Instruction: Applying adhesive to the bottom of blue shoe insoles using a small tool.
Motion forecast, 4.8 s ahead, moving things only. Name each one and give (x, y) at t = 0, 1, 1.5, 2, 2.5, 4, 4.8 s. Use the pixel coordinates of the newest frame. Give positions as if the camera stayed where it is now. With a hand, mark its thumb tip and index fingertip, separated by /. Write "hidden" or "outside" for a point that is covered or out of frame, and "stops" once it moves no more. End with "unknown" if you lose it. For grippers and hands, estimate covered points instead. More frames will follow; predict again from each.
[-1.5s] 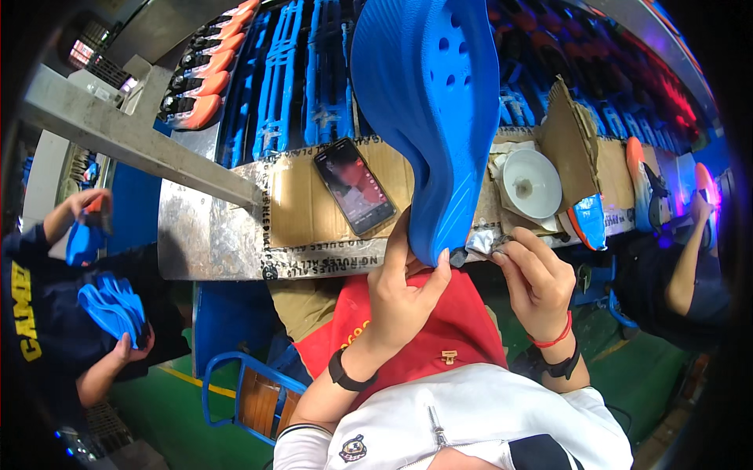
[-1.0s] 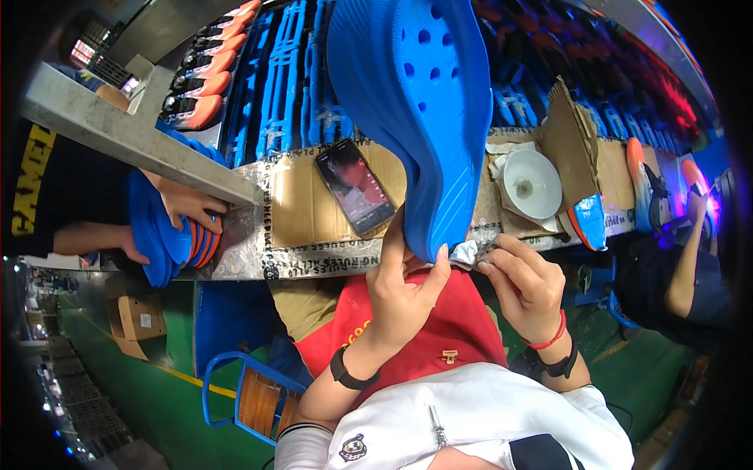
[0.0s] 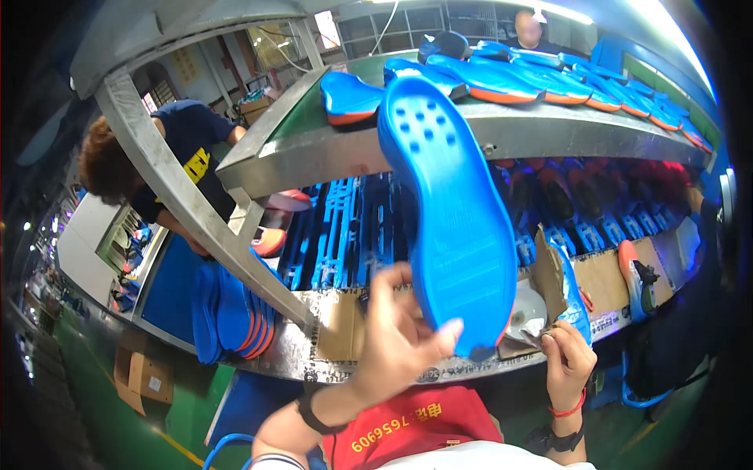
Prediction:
metal clip applicator with white cloth: (532, 336) (509, 328) (477, 329) (473, 331) (474, 329) (507, 314) (518, 316)
stack of blue and orange soles: (244, 311) (244, 311) (244, 311) (250, 312) (250, 329) hidden (427, 304)
blue shoe sole: hidden hidden hidden hidden hidden (441, 300) (447, 270)
left hand: (457, 314)/(417, 264) (349, 95)/(347, 93) (241, 373)/(240, 371) (232, 339)/(248, 344) (250, 368)/(253, 362) (425, 351)/(409, 330) (462, 341)/(447, 310)
right hand: (546, 339)/(551, 335) (519, 332)/(523, 327) (489, 333)/(492, 328) (486, 335)/(490, 329) (485, 334)/(489, 330) (516, 321)/(518, 317) (524, 322)/(528, 316)

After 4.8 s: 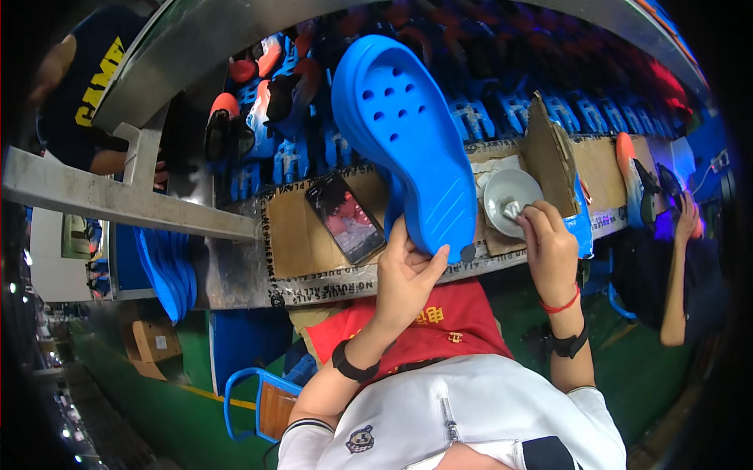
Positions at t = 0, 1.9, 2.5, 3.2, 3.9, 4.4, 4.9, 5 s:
metal clip applicator with white cloth: (513, 211) (477, 249) (475, 251) (484, 241) (478, 239) (527, 225) (509, 221) (506, 224)
blue shoe sole: (418, 153) (419, 133) (418, 137) (426, 139) (441, 124) (362, 8) hidden hidden
left hand: (447, 249)/(422, 206) (444, 255)/(421, 222) (442, 255)/(416, 219) (444, 257)/(420, 224) (443, 250)/(412, 203) (391, 152)/(334, 87) (227, 104)/(176, 62) (187, 217)/(142, 207)
right hand: (521, 221)/(525, 213) (495, 259)/(500, 250) (492, 262)/(495, 251) (501, 252)/(508, 243) (496, 248)/(501, 241) (541, 242)/(548, 236) (524, 232)/(529, 226) (522, 233)/(527, 227)

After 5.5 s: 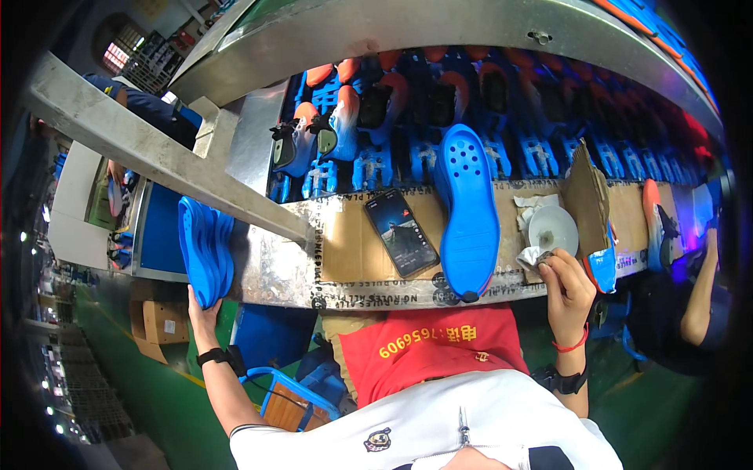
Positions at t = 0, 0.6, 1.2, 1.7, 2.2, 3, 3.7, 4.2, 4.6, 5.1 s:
metal clip applicator with white cloth: (533, 256) (533, 260) (532, 262) (542, 250) (539, 234) (543, 260) (516, 274) (527, 270) (535, 269) (528, 265)
stack of blue soles: (207, 250) (230, 266) (313, 272) (323, 240) (330, 235) stops
blue shoe sole: hidden hidden hidden hidden (317, 237) (472, 165) (491, 169) (487, 169) (487, 170) (500, 154)
left hand: (188, 285)/(200, 285) (239, 307)/(244, 296) (318, 338)/(315, 315) (308, 284)/(288, 281) (288, 281)/(277, 265) (484, 264)/(463, 232) (486, 273)/(461, 233) (486, 273)/(471, 247) (488, 274)/(471, 250) (490, 268)/(462, 232)
right hand: (546, 268)/(551, 260) (546, 270)/(551, 263) (544, 270)/(549, 264) (552, 261)/(557, 254) (547, 241)/(550, 237) (557, 271)/(562, 263) (528, 287)/(535, 277) (539, 282)/(547, 275) (545, 281)/(554, 275) (545, 275)/(550, 268)

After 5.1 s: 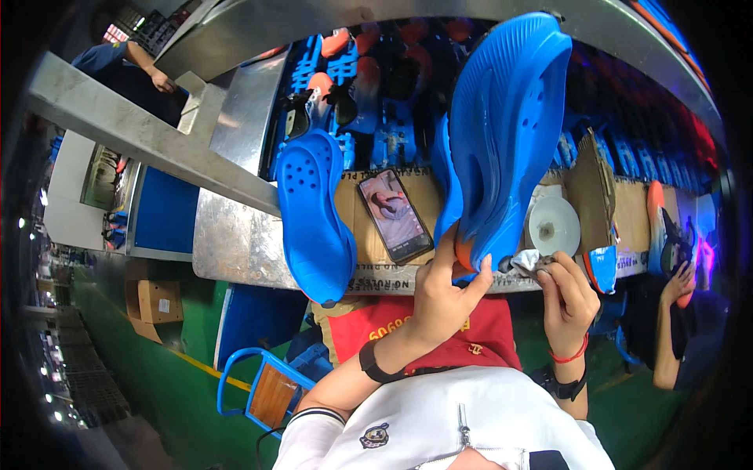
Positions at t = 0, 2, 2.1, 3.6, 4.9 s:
metal clip applicator with white cloth: (528, 261) (539, 227) (538, 227) (515, 265) (521, 269)
blue shoe sole: hidden (393, 192) (404, 190) hidden (483, 156)
left hand: (488, 262)/(460, 222) (419, 279)/(403, 232) (432, 277)/(415, 229) unknown
right hand: (545, 274)/(552, 267) (546, 234)/(549, 231) (544, 235)/(548, 231) (527, 279)/(535, 269) (535, 282)/(543, 274)

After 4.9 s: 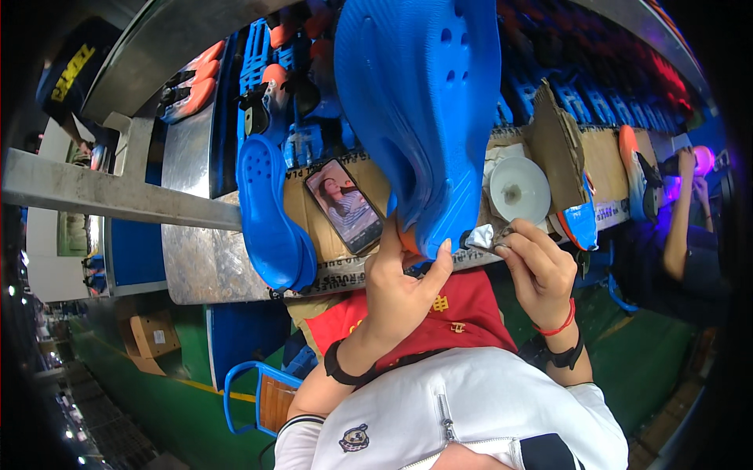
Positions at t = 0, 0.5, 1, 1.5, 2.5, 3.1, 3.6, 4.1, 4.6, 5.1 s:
metal clip applicator with white cloth: (485, 237) (512, 217) (517, 216) (504, 214) (471, 247) (459, 248) (470, 241) (467, 245) stops
blue shoe sole: (426, 123) (433, 105) outside outside hidden hidden hidden hidden hidden hidden
blue shoe sole: (418, 169) (418, 169) (418, 169) (415, 173) (367, 124) (399, 127) (413, 123) (422, 120) (431, 117) (426, 121)
left hand: (447, 247)/(421, 214) (439, 237)/(397, 187) outside (407, 233)/(380, 208) (416, 243)/(374, 197) (424, 250)/(384, 203) (427, 253)/(392, 204) unknown
right hand: (503, 249)/(510, 240) (532, 230)/(538, 224) (535, 229)/(541, 223) (522, 222)/(528, 216) (489, 260)/(496, 252) (476, 263)/(481, 254) (486, 254)/(492, 245) unknown

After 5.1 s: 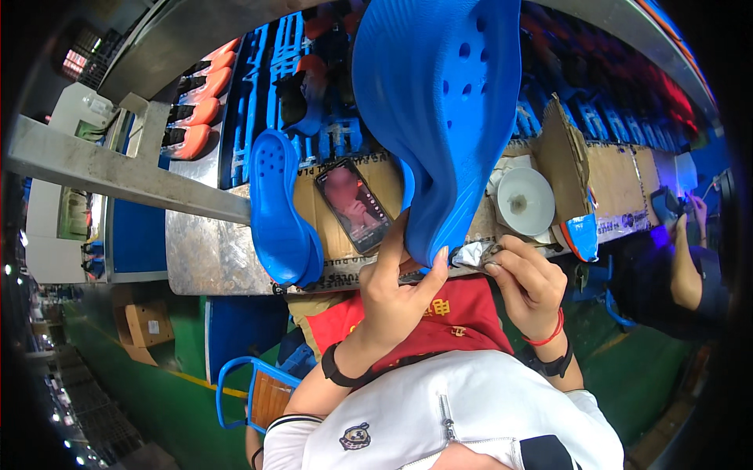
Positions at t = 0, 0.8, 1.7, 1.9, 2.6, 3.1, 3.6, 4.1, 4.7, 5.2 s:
metal clip applicator with white cloth: (474, 254) (481, 248) (531, 227) (517, 212) (512, 203) (525, 207) (481, 243) (479, 242) (490, 237) (492, 238)
blue shoe sole: (444, 129) (471, 107) outside outside hidden hidden hidden hidden hidden hidden
blue shoe sole: hidden (431, 173) (431, 173) (428, 188) (403, 180) (413, 135) (419, 121) (437, 125) (448, 127) (449, 127)
left hand: (442, 253)/(412, 206) (452, 244)/(419, 197) (427, 21)/outside (415, 243)/(396, 210) (420, 264)/(410, 217) (441, 239)/(422, 199) (445, 244)/(423, 204) (447, 247)/(424, 202) (452, 248)/(434, 219) (450, 250)/(428, 203)
right hand: (492, 266)/(498, 258) (501, 259)/(506, 251) (547, 241)/(553, 237) (532, 227)/(537, 220) (515, 207)/(519, 204) (536, 219)/(539, 213) (497, 256)/(503, 247) (495, 254)/(501, 244) (505, 251)/(512, 241) (507, 250)/(514, 241)

